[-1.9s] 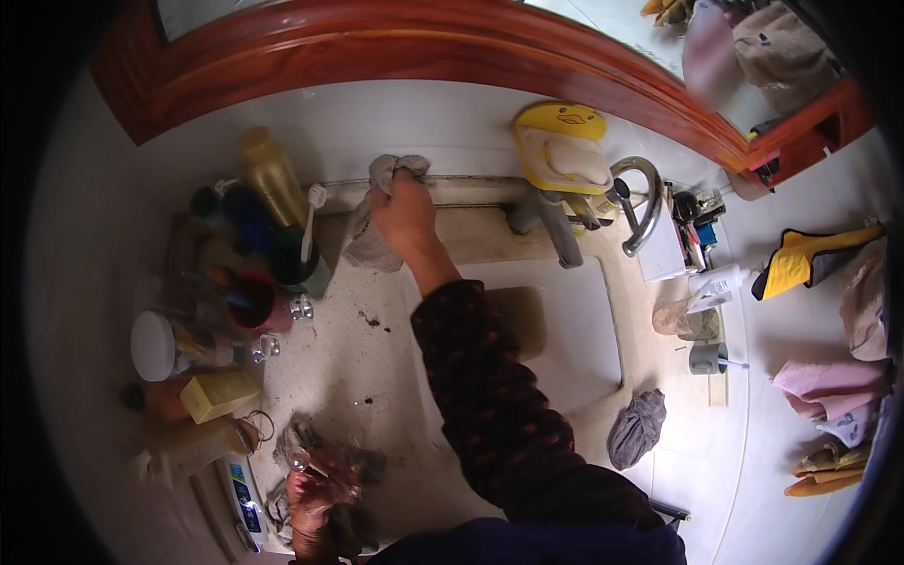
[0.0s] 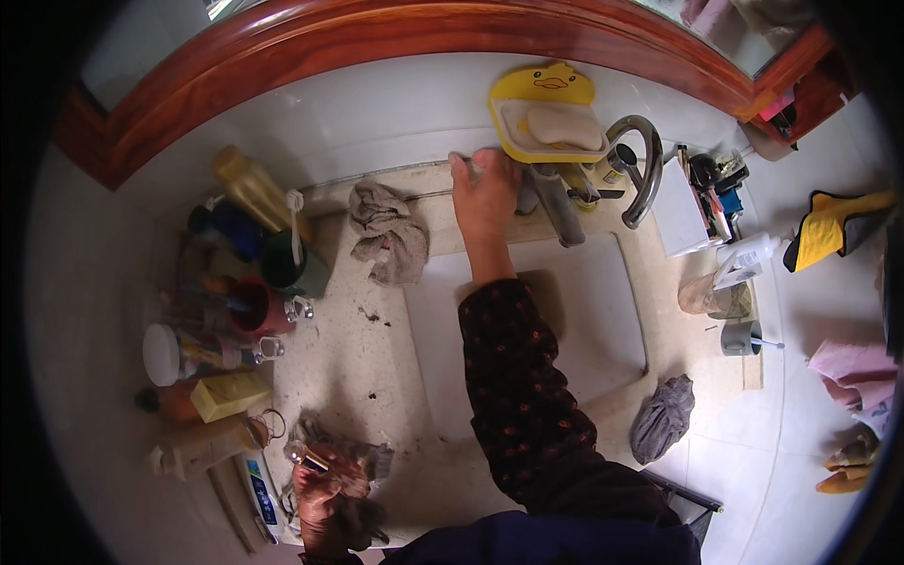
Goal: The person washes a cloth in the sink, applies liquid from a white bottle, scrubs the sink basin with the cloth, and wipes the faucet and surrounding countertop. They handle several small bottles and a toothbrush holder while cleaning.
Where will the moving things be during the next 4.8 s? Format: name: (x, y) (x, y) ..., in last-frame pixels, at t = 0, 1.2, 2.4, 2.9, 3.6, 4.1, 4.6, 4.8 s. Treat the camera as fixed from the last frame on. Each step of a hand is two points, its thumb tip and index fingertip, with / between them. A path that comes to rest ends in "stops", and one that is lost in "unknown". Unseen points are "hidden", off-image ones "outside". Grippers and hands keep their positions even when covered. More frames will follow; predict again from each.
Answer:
light grey cleaning cloth: (388, 233) (388, 233) (388, 233) (388, 233) (388, 233) (388, 233) (267, 118) (280, 128)
clear bottle cap: (301, 455) (302, 460) (303, 459) (308, 459) (307, 459) (308, 460) (322, 457) (322, 460)
right hand: (464, 166)/(481, 154) (478, 151)/(494, 156) (427, 163)/(461, 163) (443, 159)/(465, 159) (437, 159)/(463, 158) (388, 210)/(401, 186) (276, 110)/(246, 105) (312, 144)/(291, 141)

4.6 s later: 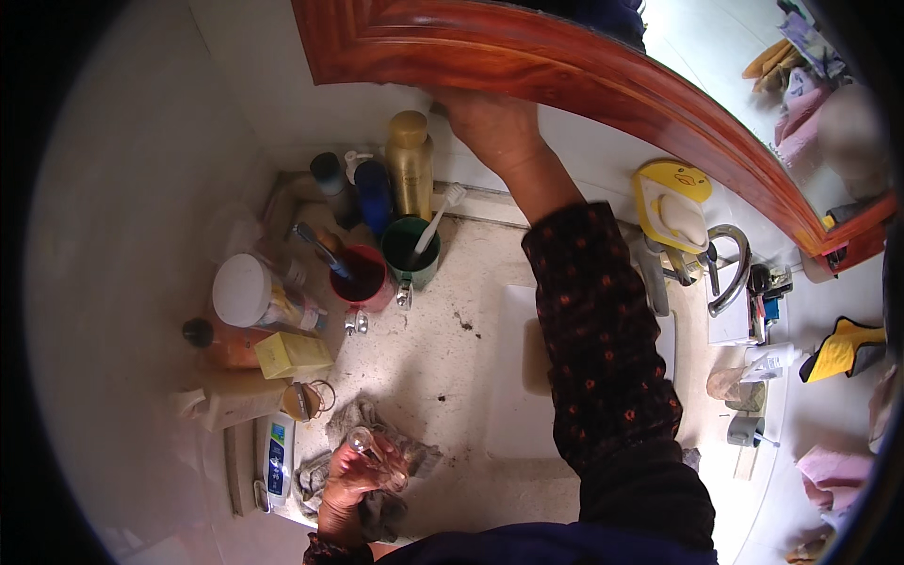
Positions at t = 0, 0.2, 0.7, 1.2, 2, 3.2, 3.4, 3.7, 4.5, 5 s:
light grey cleaning cloth: (441, 102) (440, 116) (576, 148) (580, 152) (534, 217) (555, 264) (554, 240) (505, 247) (533, 243) (532, 247)
clear bottle cap: (363, 442) (360, 445) (360, 440) (356, 439) (348, 441) (358, 439) (358, 436) (348, 434) stops
right hand: (453, 98)/(430, 80) (469, 145)/(453, 134) (592, 156)/(607, 139) (592, 159)/(623, 143) (551, 212)/(571, 210) (560, 247)/(571, 237) (542, 249)/(548, 254) (508, 258)/(512, 248) (526, 253)/(533, 247) (526, 259)/(527, 262)

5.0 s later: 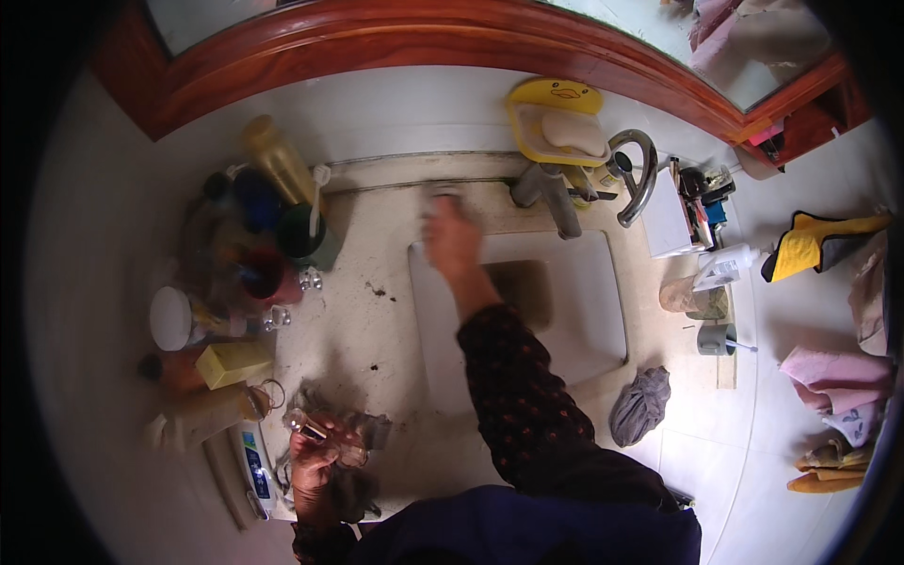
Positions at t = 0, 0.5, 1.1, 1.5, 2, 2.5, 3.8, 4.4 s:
light grey cleaning cloth: (441, 202) (423, 163) (391, 165) (493, 167) (482, 155) (398, 203) stops
right hand: (433, 216)/(436, 218) (405, 175)/(417, 171) (386, 186)/(388, 178) (474, 161)/(488, 153) (467, 162)/(478, 158) (446, 166)/(455, 150) (473, 150)/(467, 166) (474, 149)/(468, 166)

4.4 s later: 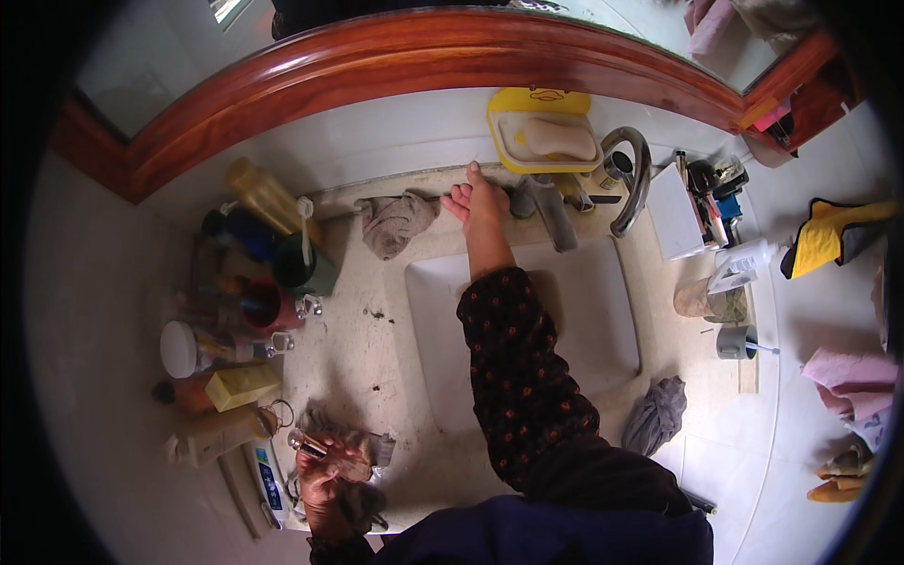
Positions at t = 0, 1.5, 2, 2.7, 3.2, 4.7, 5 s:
light grey cleaning cloth: (395, 222) (395, 222) (395, 222) (395, 222) (395, 222) (490, 355) (517, 365)
left hand: (335, 471)/(329, 442) (340, 471)/(333, 444) (342, 475)/(334, 447) (340, 475)/(330, 447) (339, 474)/(331, 446) (341, 453)/(336, 429) (328, 459)/(330, 426)
right hand: (469, 160)/(466, 177) (438, 168)/(456, 187) (431, 168)/(463, 158) (444, 165)/(461, 160) (444, 163)/(465, 159) (500, 340)/(479, 333) (545, 352)/(532, 325)

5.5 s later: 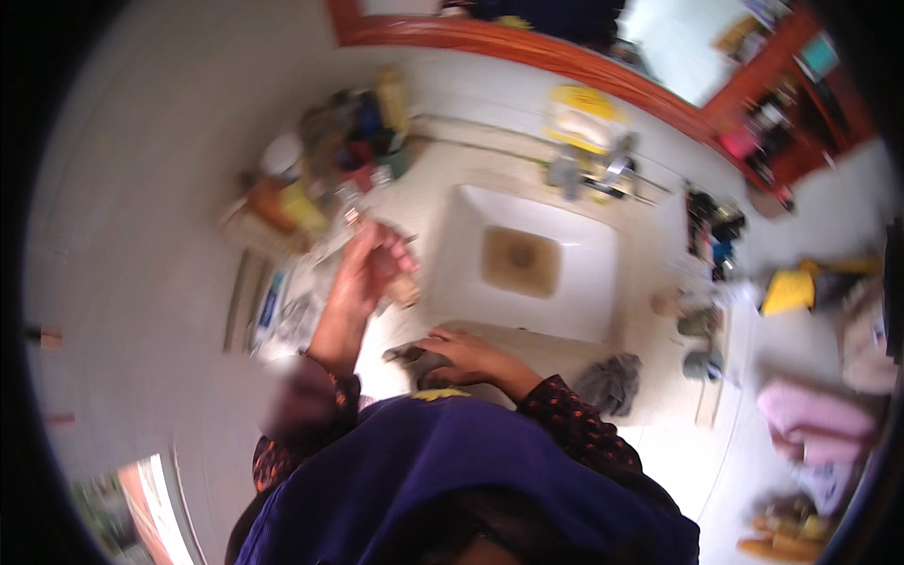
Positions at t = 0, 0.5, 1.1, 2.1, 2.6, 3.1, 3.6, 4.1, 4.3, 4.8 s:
small pinkish glass spray bottle: (393, 277) (453, 262) (531, 288) (513, 270) (530, 266) (544, 330) (551, 309) (551, 282) (557, 285) (563, 285)
clear bottle cap: (355, 212) (421, 232) (498, 251) (418, 265) (478, 250) (510, 275) (568, 249) (560, 258) (554, 266) (556, 272)
left hand: (363, 235)/(379, 246) (454, 244)/(452, 243) (531, 273)/(519, 271) (443, 275)/(444, 278) (498, 255)/(510, 252) (527, 287)/(540, 318) (524, 269)/(539, 303) (542, 293)/(521, 266) (539, 307)/(526, 276) (541, 305)/(525, 261)
right hand: (430, 372)/(421, 344) (478, 288)/(442, 290) (498, 305)/(512, 269) (499, 270)/(493, 273) (514, 282)/(514, 255) (534, 265)/(513, 250) (579, 249)/(568, 223) (548, 267)/(546, 248) (548, 294)/(549, 252) (528, 301)/(538, 274)

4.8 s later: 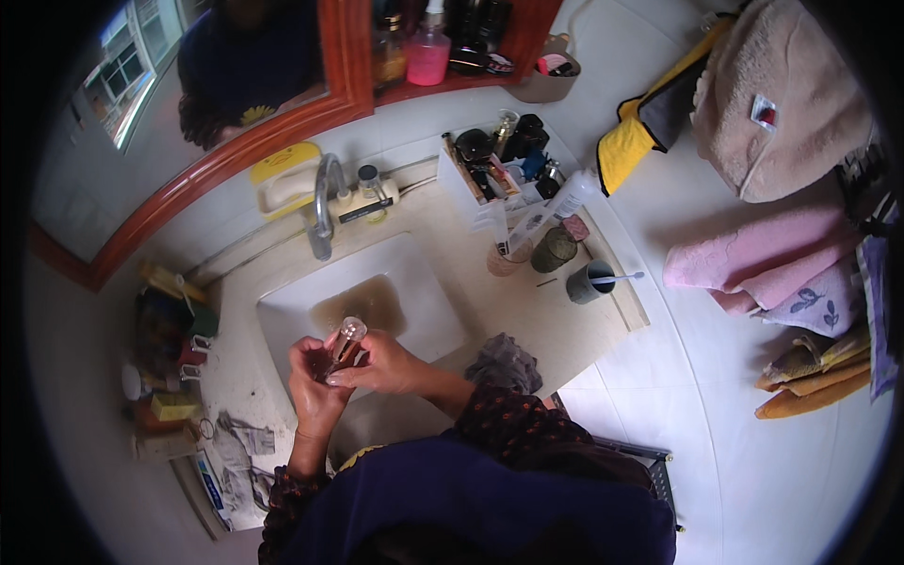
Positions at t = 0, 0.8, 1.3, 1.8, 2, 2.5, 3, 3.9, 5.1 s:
small pinkish glass spray bottle: (338, 357) (551, 163) (541, 177) (539, 190) stops
clear bottle cap: (350, 333) (558, 158) (552, 175) hidden hidden hidden hidden hidden hidden
red cup with blue toothbrush: (192, 353) (192, 353) (192, 353) (192, 353) (192, 353) (187, 348) (201, 364) (373, 341) (559, 309)
left hand: (361, 369)/(322, 342) (314, 368)/(314, 369) (306, 377)/(304, 378) (294, 400)/(297, 402) (275, 418)/(279, 419) (211, 359)/(199, 368) (229, 373)/(232, 372) (306, 401)/(306, 387) (172, 409)/(154, 395)
right hand: (337, 379)/(332, 350) (538, 171)/(550, 168) (533, 185)/(543, 187) (574, 185)/(576, 180) (591, 171)/(592, 164) (345, 372)/(336, 362) (307, 415)/(301, 406) (386, 364)/(391, 355) (554, 314)/(561, 291)

